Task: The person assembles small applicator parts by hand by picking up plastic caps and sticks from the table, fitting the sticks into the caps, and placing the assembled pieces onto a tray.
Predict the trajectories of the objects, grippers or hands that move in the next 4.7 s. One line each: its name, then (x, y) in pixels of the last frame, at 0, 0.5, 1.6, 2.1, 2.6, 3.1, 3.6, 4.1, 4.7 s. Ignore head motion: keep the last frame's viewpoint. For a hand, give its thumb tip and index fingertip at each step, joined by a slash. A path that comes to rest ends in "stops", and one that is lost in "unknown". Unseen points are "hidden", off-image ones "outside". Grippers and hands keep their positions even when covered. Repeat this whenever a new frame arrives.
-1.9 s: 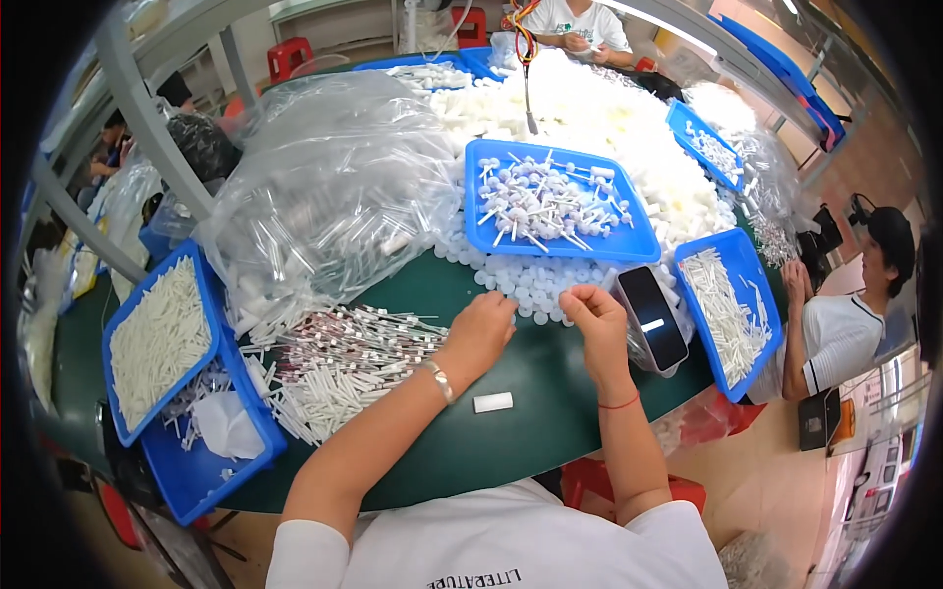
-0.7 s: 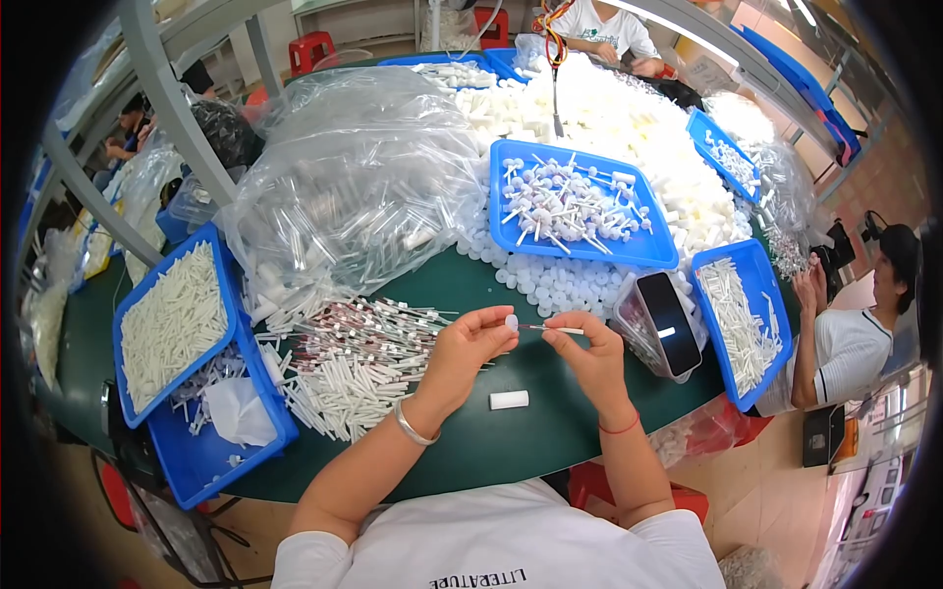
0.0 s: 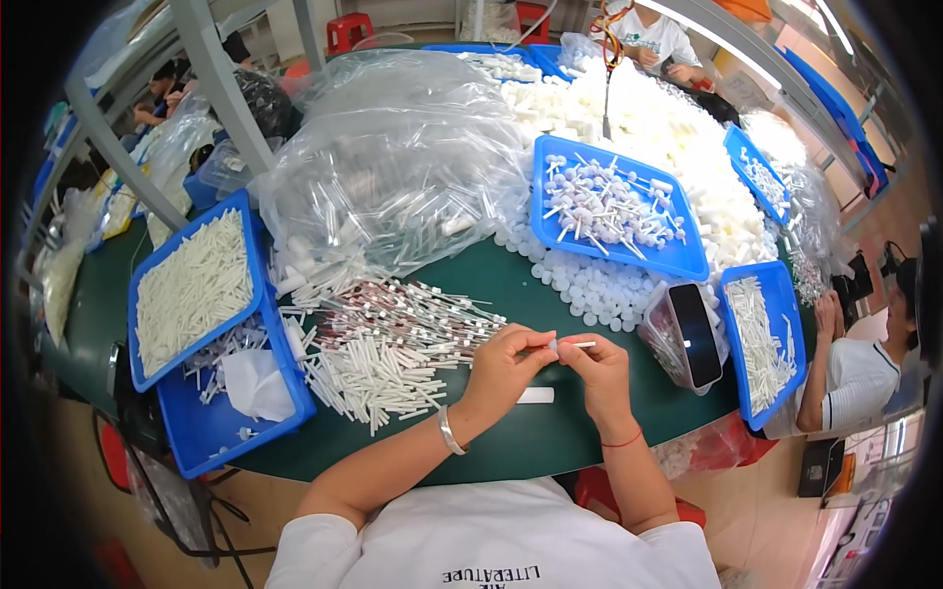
thin red-tipped pin with white collar: hidden hidden (537, 325) (499, 352) (501, 358) (506, 366) (541, 330) (571, 297) (553, 304)
white plastic tube stick: hidden hidden hidden (472, 350) (475, 360) (496, 367) (593, 290) (599, 299) (582, 310)
round translucent cap: hidden hidden hidden hidden hidden hidden hidden (554, 298) (540, 320)
left hand: (549, 358)/(550, 334) (442, 433)/(447, 400) (437, 381)/(442, 367) (466, 358)/(469, 349) (478, 364)/(483, 352) (495, 372)/(496, 362) (542, 282)/(538, 270) (552, 297)/(554, 285) (533, 301)/(547, 306)
right hand: (564, 345)/(560, 340) (568, 262)/(573, 244) (546, 332)/(551, 327) (518, 356)/(521, 348) (515, 364)/(521, 357) (509, 374)/(498, 339) (587, 300)/(587, 293) (587, 300)/(584, 291) (568, 313)/(566, 301)

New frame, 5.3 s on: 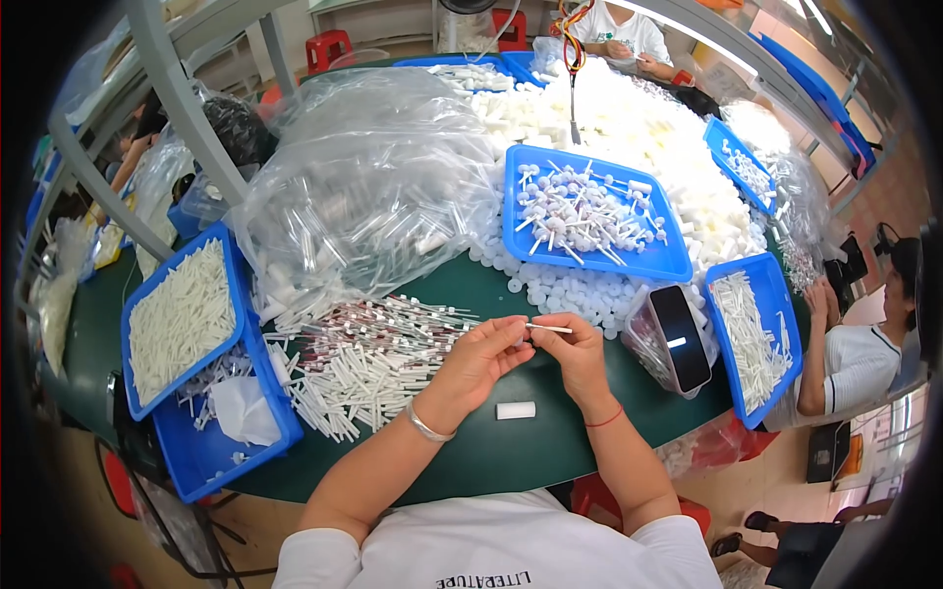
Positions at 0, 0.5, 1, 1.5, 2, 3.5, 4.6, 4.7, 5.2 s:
thin red-tipped pin with white collar: (529, 325) (525, 331) (523, 331) (520, 333) (518, 346) hidden hidden hidden hidden
white plastic tube stick: (554, 328) (559, 327) (556, 329) (555, 332) (542, 345) hidden hidden hidden hidden
round translucent cap: (519, 339) (500, 331) (499, 329) (500, 333) (509, 345) hidden hidden hidden hidden
thin red-tipped pin with white collar: hidden hidden hidden hidden hidden (513, 320) (503, 356) (498, 354) (491, 354)
white plastic tube stick: hidden hidden hidden hidden hidden hidden hidden (454, 385) (474, 374)
left hand: (514, 324)/(524, 321) (493, 323)/(504, 320) (492, 329)/(499, 316) (495, 338)/(498, 320) (507, 353)/(509, 338) (439, 401)/(443, 393) (440, 405)/(437, 400) (445, 398)/(444, 391) (471, 382)/(472, 371)
right hand: (538, 333)/(536, 321) (544, 331)/(541, 324) (541, 332)/(538, 326) (535, 336)/(536, 327) (523, 352)/(522, 345) (510, 319)/(513, 319) (519, 334)/(501, 335) (514, 335)/(495, 336) (507, 338)/(489, 339)

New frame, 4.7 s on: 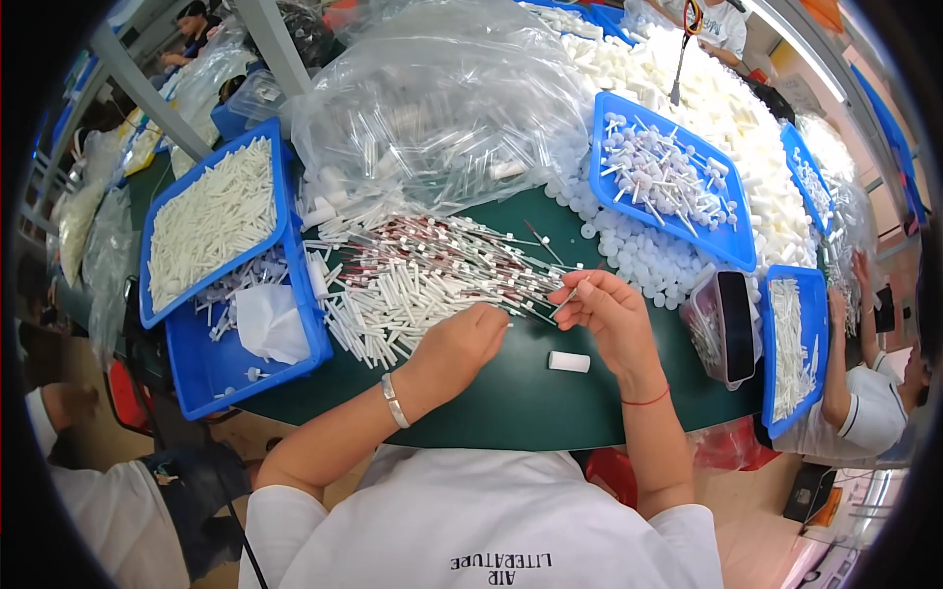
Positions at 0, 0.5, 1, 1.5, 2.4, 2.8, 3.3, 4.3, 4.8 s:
thin red-tipped pin with white collar: (566, 300) (558, 298) (551, 322) (645, 270) (586, 266) (583, 268) (580, 272) (575, 286) hidden
white plastic tube stick: (508, 325) (533, 317) (539, 322) (617, 278) (612, 280) (613, 283) (611, 288) (594, 294) hidden
round translucent cap: hidden hidden hidden hidden (569, 252) (565, 257) (563, 267) (567, 284) (574, 287)
left hand: (496, 338)/(497, 330) (529, 325)/(532, 314) (537, 327)/(537, 324) (582, 246)/(581, 227) (564, 254)/(569, 242) (564, 258)/(565, 247) (561, 263)/(564, 254) (563, 281)/(566, 282) (572, 302)/(577, 278)
right hand: (587, 284)/(565, 281) (579, 285)/(558, 283) (560, 317)/(551, 310) (633, 266)/(629, 272) (606, 277)/(603, 274) (604, 281)/(603, 277) (598, 284)/(598, 281) (584, 293)/(586, 287) (586, 291)/(580, 289)

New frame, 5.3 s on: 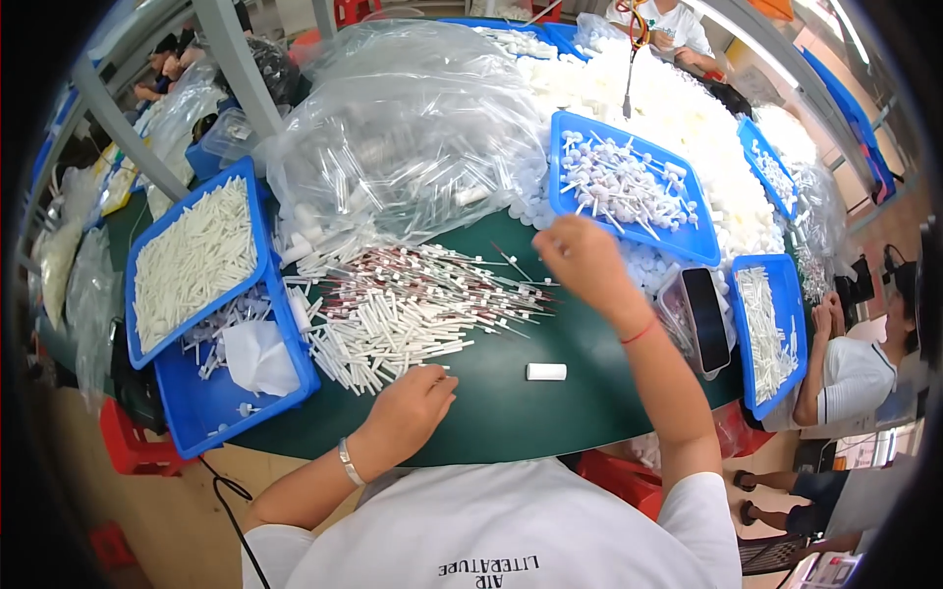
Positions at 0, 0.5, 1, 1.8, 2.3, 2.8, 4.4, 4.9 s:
thin red-tipped pin with white collar: (511, 261) (540, 251) (527, 313) (518, 318) (516, 339) (569, 286) (539, 298) (536, 302)
white plastic tube stick: hidden hidden (492, 335) (490, 336) (504, 342) (545, 299) (564, 309) (562, 310)
left hand: (449, 397)/(454, 382) (455, 375)/(455, 367) (492, 346)/(492, 336) (493, 343)/(494, 332) (501, 342)/(505, 342) (543, 303)/(540, 294) (507, 293)/(510, 277) (506, 301)/(510, 287)
right hand: (549, 238)/(554, 238) (545, 259)/(545, 256) (537, 303)/(525, 301) (525, 317)/(519, 310) (525, 336)/(515, 328) (570, 293)/(566, 292) (548, 308)/(550, 300) (548, 310)/(552, 302)

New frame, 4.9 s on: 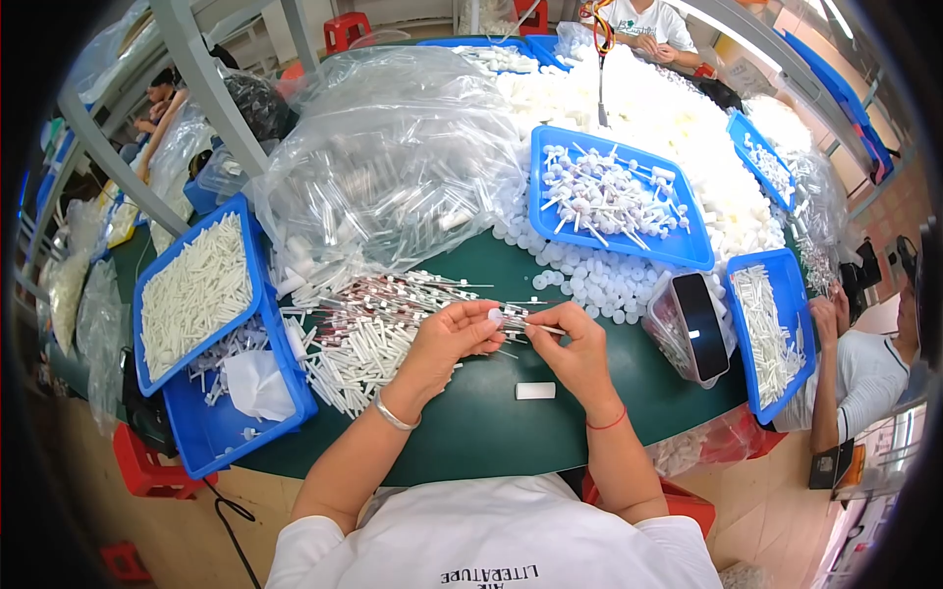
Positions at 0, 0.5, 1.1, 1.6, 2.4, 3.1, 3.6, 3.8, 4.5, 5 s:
white plastic tube stick: (547, 328) (536, 337) (562, 306) hidden hidden hidden hidden hidden hidden hidden
round translucent cap: (495, 317) (504, 331) (539, 302) hidden hidden hidden hidden hidden hidden hidden
thin red-tipped pin with white collar: hidden hidden hidden (531, 299) (492, 357) (507, 355) (559, 298) (559, 298) (546, 321) (537, 334)
white plastic tube stick: hidden hidden hidden (453, 375) (471, 359) (499, 358) (593, 295) (593, 297) (582, 324) (562, 332)
round translucent cap: hidden hidden hidden hidden hidden hidden (526, 270) (535, 296) (520, 312) (528, 332)
left hand: (490, 322)/(496, 308) (501, 336)/(505, 324) (483, 359)/(480, 331) (448, 391)/(446, 381) (470, 367)/(472, 358) (498, 360)/(503, 347) (523, 280)/(527, 267) (531, 298)/(535, 286) (513, 319)/(519, 302) (524, 340)/(526, 325)
right hand: (533, 329)/(536, 321) (521, 338)/(523, 331) (552, 302)/(553, 296) (542, 302)/(541, 300) (503, 365)/(500, 355) (508, 365)/(503, 333) (579, 297)/(576, 291) (582, 297)/(578, 291) (562, 329)/(568, 319) (544, 338)/(546, 333)

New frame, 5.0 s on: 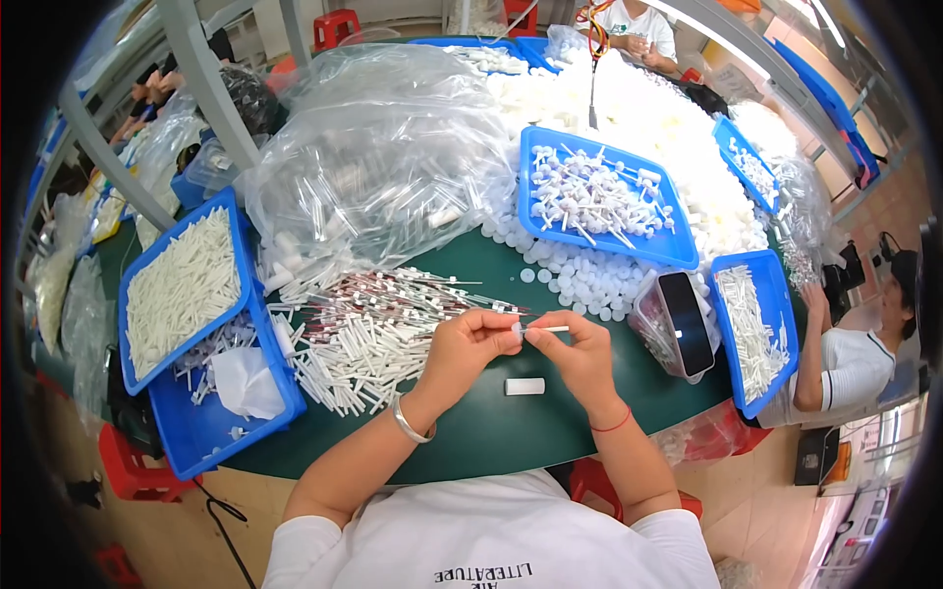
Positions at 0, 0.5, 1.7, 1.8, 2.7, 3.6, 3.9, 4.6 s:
round translucent cap: (517, 328) (577, 249) hidden hidden hidden hidden hidden hidden
thin red-tipped pin with white collar: hidden hidden (510, 287) (508, 293) (498, 324) (498, 338) (509, 337) (555, 282)
white plastic tube stick: hidden hidden (469, 347) (469, 348) (483, 347) (491, 344) (502, 342) (564, 287)
left hand: (513, 336)/(515, 322) (474, 337)/(471, 305) (471, 355)/(472, 341) (475, 355)/(473, 345) (481, 354)/(484, 347) (491, 349)/(488, 339) (503, 337)/(505, 344) (519, 280)/(525, 265)
right hand: (533, 334)/(535, 329) (580, 260)/(585, 246) (525, 302)/(521, 284) (517, 314)/(511, 289) (496, 337)/(501, 309) (500, 332)/(504, 340) (513, 329)/(511, 332) (565, 290)/(556, 284)

